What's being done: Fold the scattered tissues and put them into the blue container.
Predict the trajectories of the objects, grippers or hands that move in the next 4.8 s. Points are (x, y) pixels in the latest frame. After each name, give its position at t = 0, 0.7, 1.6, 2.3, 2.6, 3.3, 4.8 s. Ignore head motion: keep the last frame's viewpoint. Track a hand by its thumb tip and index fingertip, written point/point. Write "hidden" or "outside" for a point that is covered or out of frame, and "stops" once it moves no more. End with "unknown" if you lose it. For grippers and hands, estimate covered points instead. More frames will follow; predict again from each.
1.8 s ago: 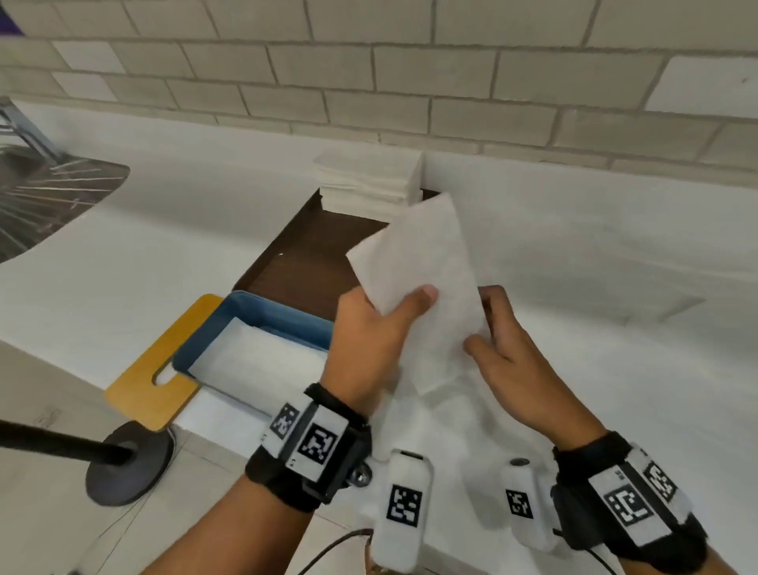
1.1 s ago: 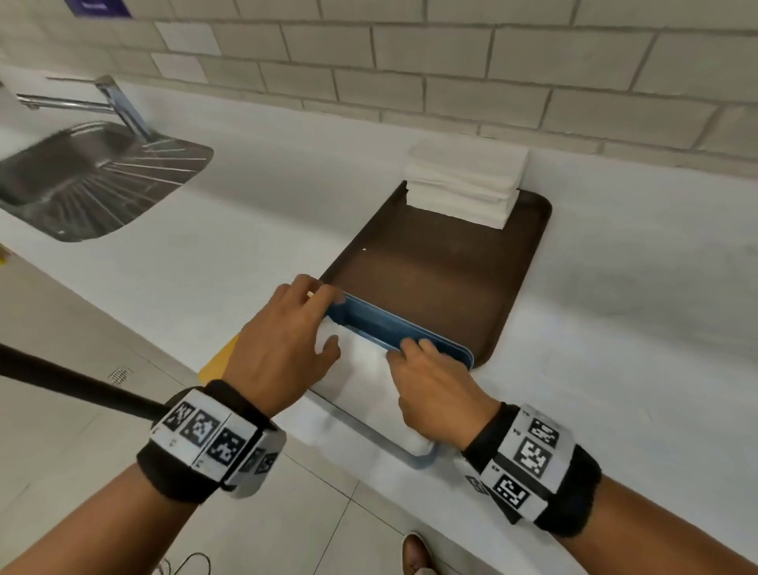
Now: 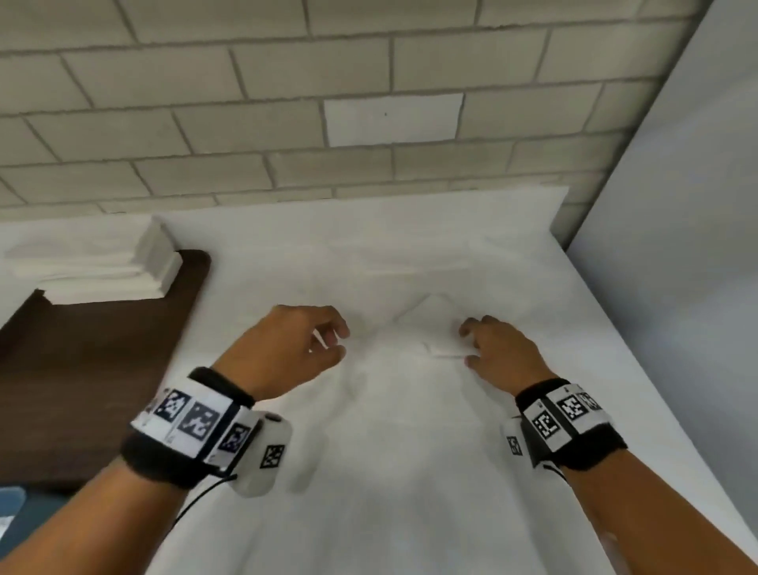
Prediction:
white tissue: (432, 326) (437, 366) (429, 340) (377, 361) (287, 341) (47, 541) outside
left hand: (343, 350)/(349, 340) (349, 306)/(349, 313) (386, 281)/(408, 285) (370, 366)/(366, 347) (250, 357)/(252, 333) outside (317, 425)/(315, 422)
right hand: (465, 356)/(460, 334) (465, 344)/(470, 335) (445, 282)/(442, 267) (406, 348)/(401, 307) (311, 376)/(297, 356) outside (413, 371)/(398, 359)

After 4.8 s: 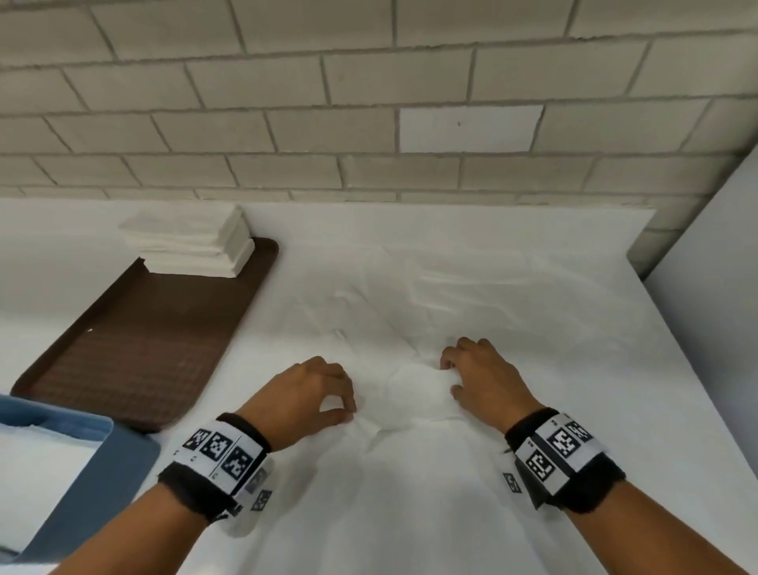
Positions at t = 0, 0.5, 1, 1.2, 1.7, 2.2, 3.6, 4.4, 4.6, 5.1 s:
white tissue: (415, 394) (400, 358) (390, 383) (378, 378) (358, 368) (41, 376) (19, 486) stops
white tissue: hidden hidden hidden hidden hidden hidden hidden (424, 406) (436, 407) (402, 345)
left hand: (356, 415)/(354, 413) (309, 330)/(324, 342) (370, 353)/(381, 347) (375, 350)/(388, 347) (361, 386)/(365, 381) (25, 355)/(34, 333) (1, 450)/(2, 405) (410, 373)/(413, 363) (430, 375)/(426, 367) (377, 344)/(406, 352)
right hand: (457, 381)/(443, 366) (417, 337)/(404, 320) (390, 353)/(409, 334) (376, 347)/(390, 326) (415, 343)/(394, 347) (132, 404)/(117, 379) (267, 392)/(262, 396) (436, 378)/(438, 355) (459, 382)/(458, 366) (389, 386)/(395, 377)

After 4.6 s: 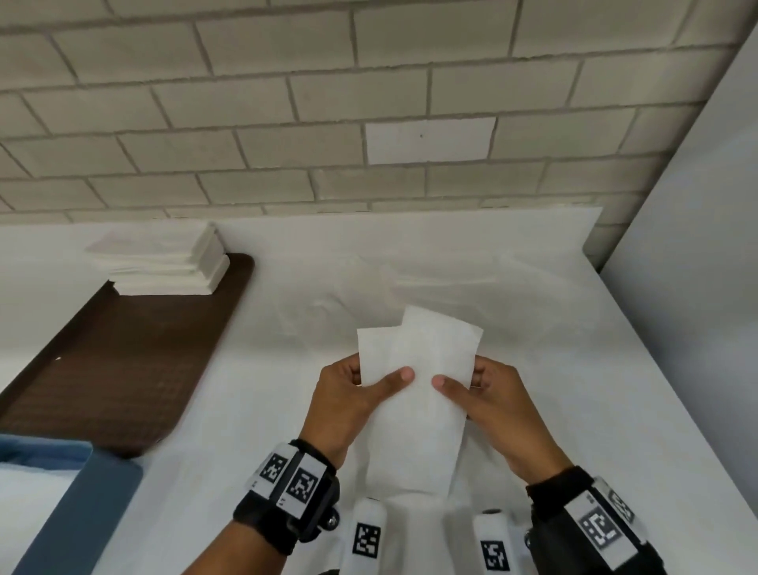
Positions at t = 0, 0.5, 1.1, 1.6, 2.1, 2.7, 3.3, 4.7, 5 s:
white tissue: (417, 401) (361, 349) (254, 391) (245, 418) (261, 430) (220, 404) outside hidden (40, 470)
left hand: (409, 370)/(405, 364) (357, 344)/(385, 350) (310, 375)/(323, 369) (285, 377)/(304, 363) (290, 365)/(311, 361) (279, 386)/(278, 376) outside (129, 366)/(135, 330) (364, 365)/(368, 344)
right hand: (437, 375)/(435, 360) (371, 383)/(376, 374) (317, 396)/(328, 372) (334, 401)/(341, 395) (316, 424)/(332, 399) (315, 405)/(317, 361) (42, 435)/(37, 417) (417, 367)/(413, 338) (487, 389)/(477, 359)

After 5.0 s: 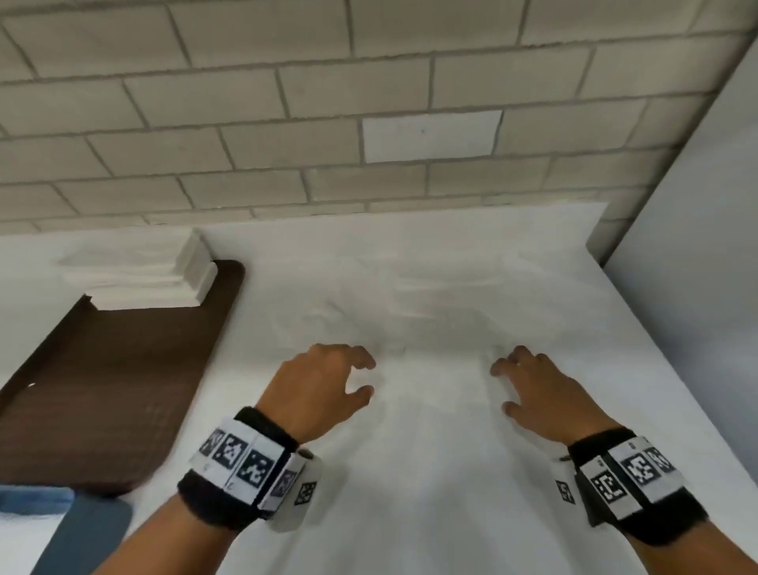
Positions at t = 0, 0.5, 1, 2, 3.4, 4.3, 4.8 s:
white tissue: (432, 379) (452, 382) (443, 354) (397, 410) outside outside outside
left hand: (374, 383)/(376, 359) (394, 386)/(396, 379) (445, 350)/(443, 343) (396, 390)/(396, 378) outside outside/(5, 435) (332, 391)/(343, 368)
right hand: (502, 400)/(489, 368) (502, 381)/(494, 383) (494, 293)/(488, 311) (419, 386)/(421, 361) outside (315, 430)/(301, 424) (361, 459)/(369, 449)

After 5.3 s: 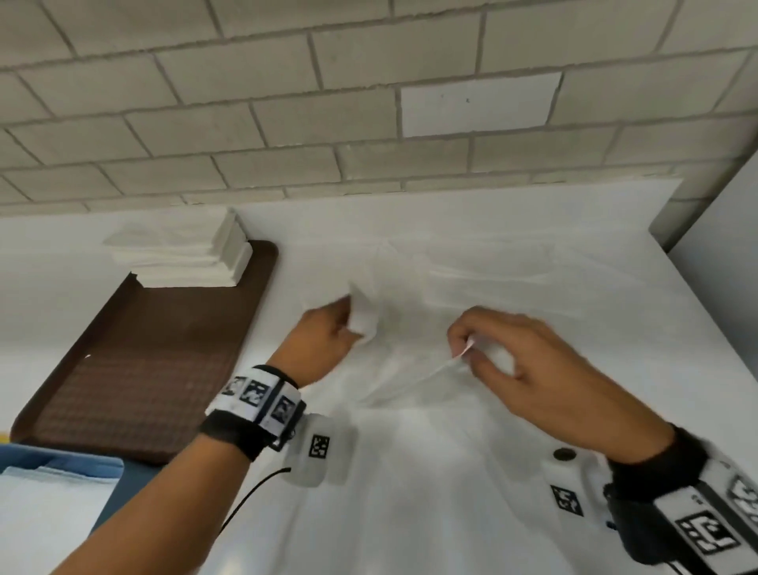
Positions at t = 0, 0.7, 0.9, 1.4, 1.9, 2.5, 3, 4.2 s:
white tissue: (409, 368) (388, 379) (377, 377) (318, 371) (131, 421) outside (16, 555) (16, 555)
left hand: (367, 328)/(370, 315) (373, 334)/(383, 321) (367, 342)/(382, 329) (325, 374)/(329, 366) (135, 377)/(142, 354) outside (74, 536)/(55, 483) (557, 391)/(560, 370)
right hand: (466, 353)/(460, 364) (418, 299)/(415, 265) (394, 365)/(386, 340) (370, 385)/(351, 350) (198, 407)/(197, 390) (49, 516)/(51, 478) (162, 464)/(157, 439) outside

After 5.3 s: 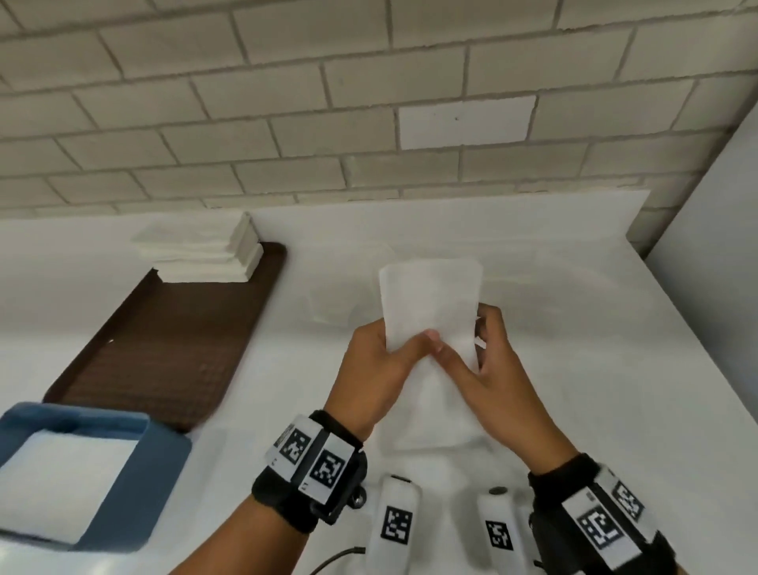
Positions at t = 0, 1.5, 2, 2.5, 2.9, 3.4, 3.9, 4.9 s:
white tissue: (431, 344) outside (79, 457) stops
white tissue: hidden hidden hidden (545, 343) (538, 339) (532, 361) (480, 340) (394, 337)
white tissue: hidden hidden hidden hidden (574, 274) (603, 301) (487, 340) (399, 333)
left hand: (434, 328)/(436, 324) (82, 485)/(73, 445) unknown
right hand: (434, 339)/(453, 304) (89, 505)/(89, 466) (529, 338)/(527, 312) (581, 339)/(572, 336) (591, 280)/(601, 272) (614, 302)/(615, 300) (497, 355)/(529, 344) (443, 359)/(437, 325)

